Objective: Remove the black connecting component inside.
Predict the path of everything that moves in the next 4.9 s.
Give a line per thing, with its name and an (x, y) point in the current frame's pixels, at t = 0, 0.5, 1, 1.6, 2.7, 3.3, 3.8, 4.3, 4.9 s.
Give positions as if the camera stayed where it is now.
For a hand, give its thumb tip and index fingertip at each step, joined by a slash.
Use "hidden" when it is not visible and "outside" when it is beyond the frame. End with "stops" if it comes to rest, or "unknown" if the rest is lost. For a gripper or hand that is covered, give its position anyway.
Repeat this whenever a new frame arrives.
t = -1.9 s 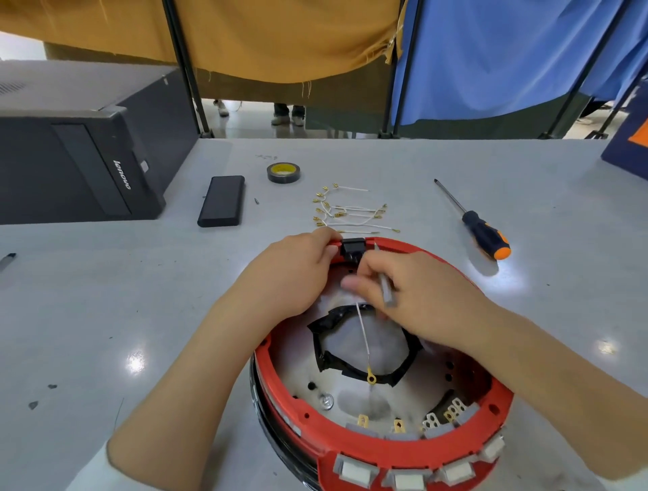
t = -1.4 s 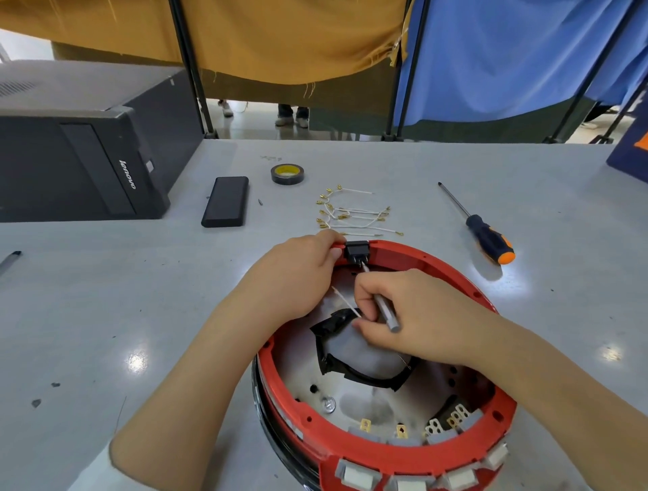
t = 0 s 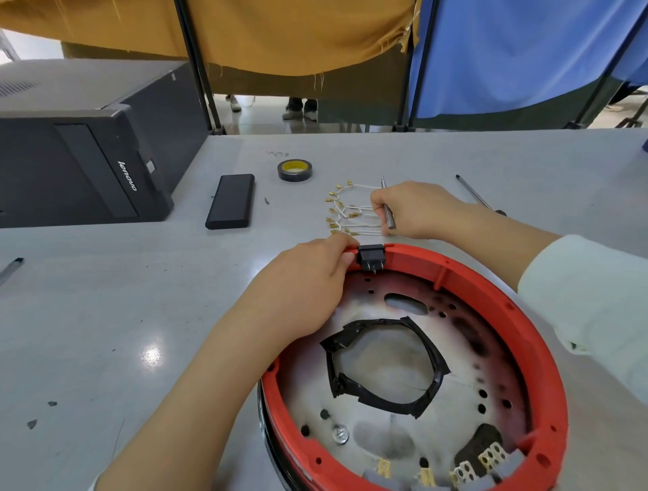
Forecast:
round red-rimmed cooker base: (407, 377) (407, 376) (390, 374) (396, 375) (394, 377) (391, 378) (391, 379) (392, 375) (395, 375)
silver tweezers: (388, 207) (402, 195) (465, 233) (460, 233) (464, 241) stops
white wire with brass ring terminal: (362, 232) (389, 229) (389, 229) (389, 229) hidden hidden hidden hidden hidden
black power socket connector: (372, 257) (372, 257) (372, 257) (372, 257) (357, 256) (359, 256) (363, 253) (360, 254) (368, 252)
left hand: (350, 245)/(360, 239) (349, 246)/(362, 242) (350, 247)/(362, 245) (348, 246)/(362, 243) (339, 255)/(337, 247) (337, 257)/(338, 243) (344, 256)/(344, 244) (347, 251)/(348, 246) (369, 266)/(352, 237)
right hand: (383, 226)/(387, 219) (372, 224)/(390, 206) (465, 235)/(455, 245) (463, 235)/(452, 236) (355, 253)/(363, 233) (365, 255)/(361, 235) (364, 258)/(366, 235) (367, 253)/(367, 232) (374, 257)/(373, 228)

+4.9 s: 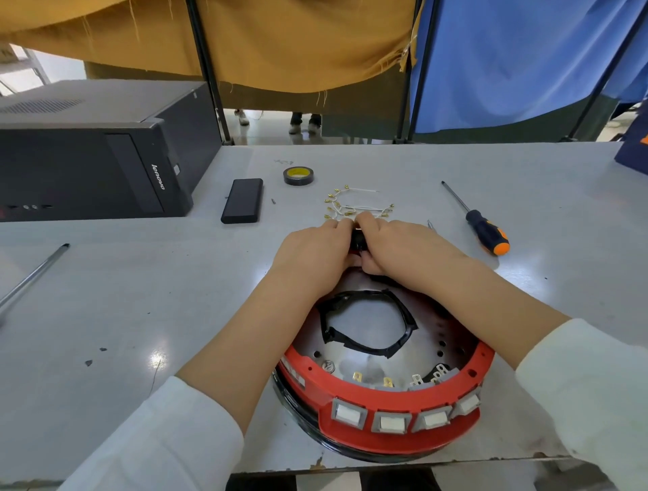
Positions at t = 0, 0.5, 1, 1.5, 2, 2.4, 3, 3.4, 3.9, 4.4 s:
round red-rimmed cooker base: (379, 340) (378, 340) (380, 340) (369, 339) stops
left hand: (358, 250)/(344, 227) (331, 247)/(338, 227) (366, 249)/(353, 226) (372, 239)/(356, 228) (372, 241)/(354, 229) (380, 232)/(370, 239) (365, 253)/(363, 235) (359, 236)/(359, 219) (368, 238)/(361, 227) (364, 238)/(360, 224)
right hand: (362, 243)/(362, 219) (361, 241)/(363, 223) (371, 249)/(374, 233) (385, 244)/(387, 247) (382, 241)/(387, 244) (392, 243)/(387, 243) (393, 246)/(383, 244) (395, 251)/(385, 246) (389, 245)/(384, 244) (384, 242)/(379, 235)

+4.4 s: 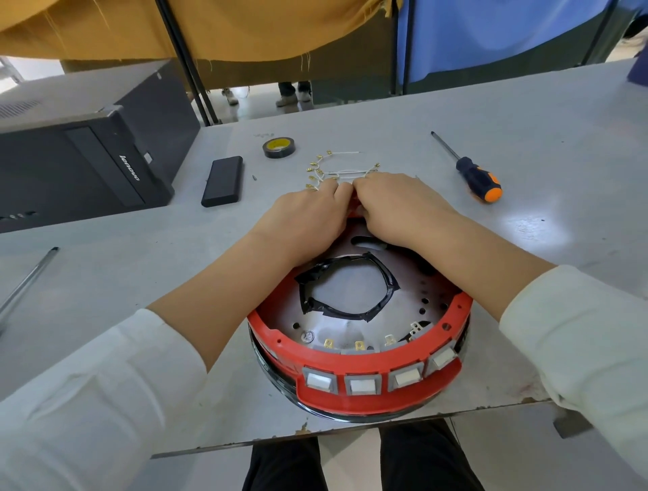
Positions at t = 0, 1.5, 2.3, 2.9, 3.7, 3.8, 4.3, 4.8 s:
left hand: (341, 202)/(336, 188) (340, 220)/(328, 210) (339, 214)/(318, 216) (338, 204)/(336, 187) (346, 201)/(336, 189) (346, 201)/(337, 189) (344, 200)/(334, 188) (342, 207)/(323, 195)
right hand: (363, 204)/(358, 198) (321, 222)/(332, 191) (317, 215)/(340, 199) (361, 211)/(351, 200) (360, 207)/(350, 197) (359, 205)/(349, 197) (353, 199)/(349, 191) (337, 208)/(339, 188)

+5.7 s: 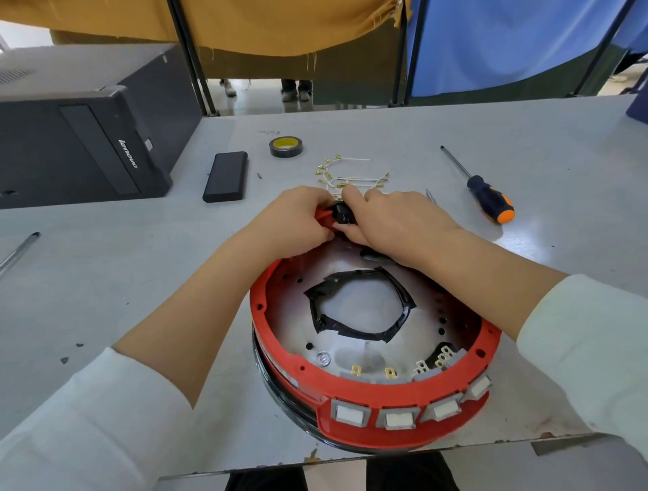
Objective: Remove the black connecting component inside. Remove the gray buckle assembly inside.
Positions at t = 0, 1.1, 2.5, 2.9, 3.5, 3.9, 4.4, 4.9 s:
round red-rimmed cooker base: (372, 324) (368, 318) (375, 324) (384, 335) (362, 322) (368, 334) (385, 338) (383, 336)
black power socket connector: (343, 213) (416, 165) (350, 206) (350, 206) (350, 206) (350, 206) (350, 206) hidden
gray buckle switch: (478, 388) (478, 388) (478, 388) (478, 388) (478, 388) (478, 388) (373, 236) (371, 232)
left hand: (328, 229)/(331, 220) (321, 223)/(341, 214) (312, 228)/(334, 219) (339, 258)/(324, 209) (275, 258)/(275, 217) (358, 232)/(365, 185) (357, 224)/(365, 204) (354, 218)/(344, 217)
right hand: (331, 221)/(349, 191) (407, 149)/(405, 166) (375, 209)/(380, 213) (401, 235)/(379, 222) (392, 240)/(416, 227) (399, 243)/(374, 225) (371, 228)/(359, 212) (369, 222)/(353, 208)

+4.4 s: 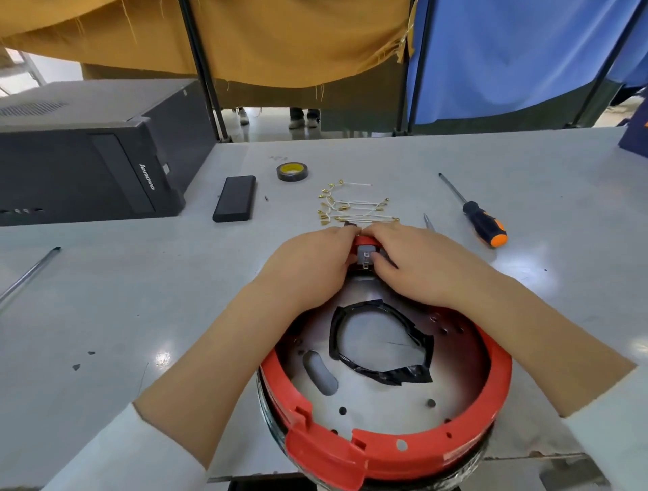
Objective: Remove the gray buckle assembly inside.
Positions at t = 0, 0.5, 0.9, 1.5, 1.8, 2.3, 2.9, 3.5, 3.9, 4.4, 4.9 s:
round red-rimmed cooker base: (381, 354) (378, 353) (371, 345) (372, 349) (371, 343) (357, 354) (355, 356) (356, 351) (359, 354) (351, 346) (346, 345)
gray buckle switch: (366, 255) (363, 253) (361, 250) (362, 248) (358, 246) (346, 253) (339, 254) (337, 250) (336, 249) (337, 247) (341, 246)
left hand: (355, 245)/(363, 226) (352, 239)/(344, 238) (350, 246)/(347, 231) (336, 242)/(341, 228) (332, 242)/(340, 226) (329, 244)/(326, 241) (317, 248)/(322, 235) (336, 248)/(325, 236) (323, 242)/(320, 234) (337, 248)/(329, 232) (338, 249)/(338, 238)
right hand: (368, 249)/(357, 233) (366, 243)/(352, 230) (368, 252)/(349, 230) (371, 249)/(352, 234) (367, 246)/(348, 227) (354, 253)/(337, 234) (347, 250)/(329, 227) (344, 249)/(335, 232) (347, 246)/(339, 229) (347, 246)/(332, 220) (346, 247)/(340, 227)

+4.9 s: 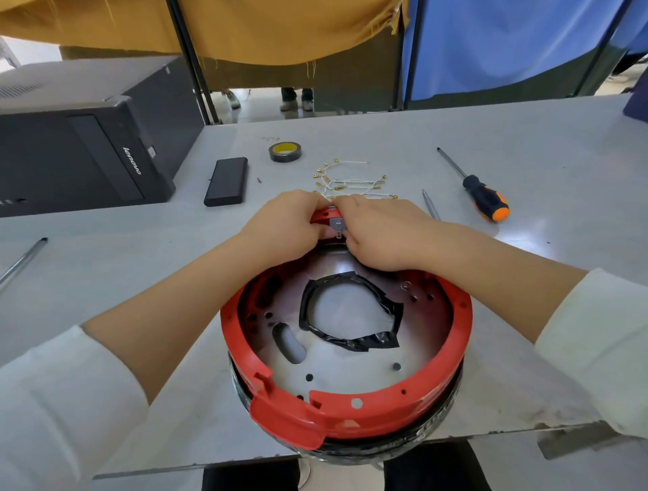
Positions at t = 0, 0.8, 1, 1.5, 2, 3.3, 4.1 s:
gray buckle switch: (337, 225) (334, 214) (334, 206) (333, 202) (376, 205) (344, 202) hidden
left hand: (334, 228)/(334, 217) (309, 221)/(316, 209) (315, 218)/(318, 210) (327, 225)/(329, 186) (337, 225)/(337, 212) (320, 219)/(327, 216) (319, 224)/(318, 217)
right hand: (343, 226)/(336, 206) (349, 221)/(339, 199) (340, 222)/(336, 201) (324, 198)/(346, 210) (378, 212)/(365, 200) (363, 227)/(359, 227) (339, 223)/(331, 218)

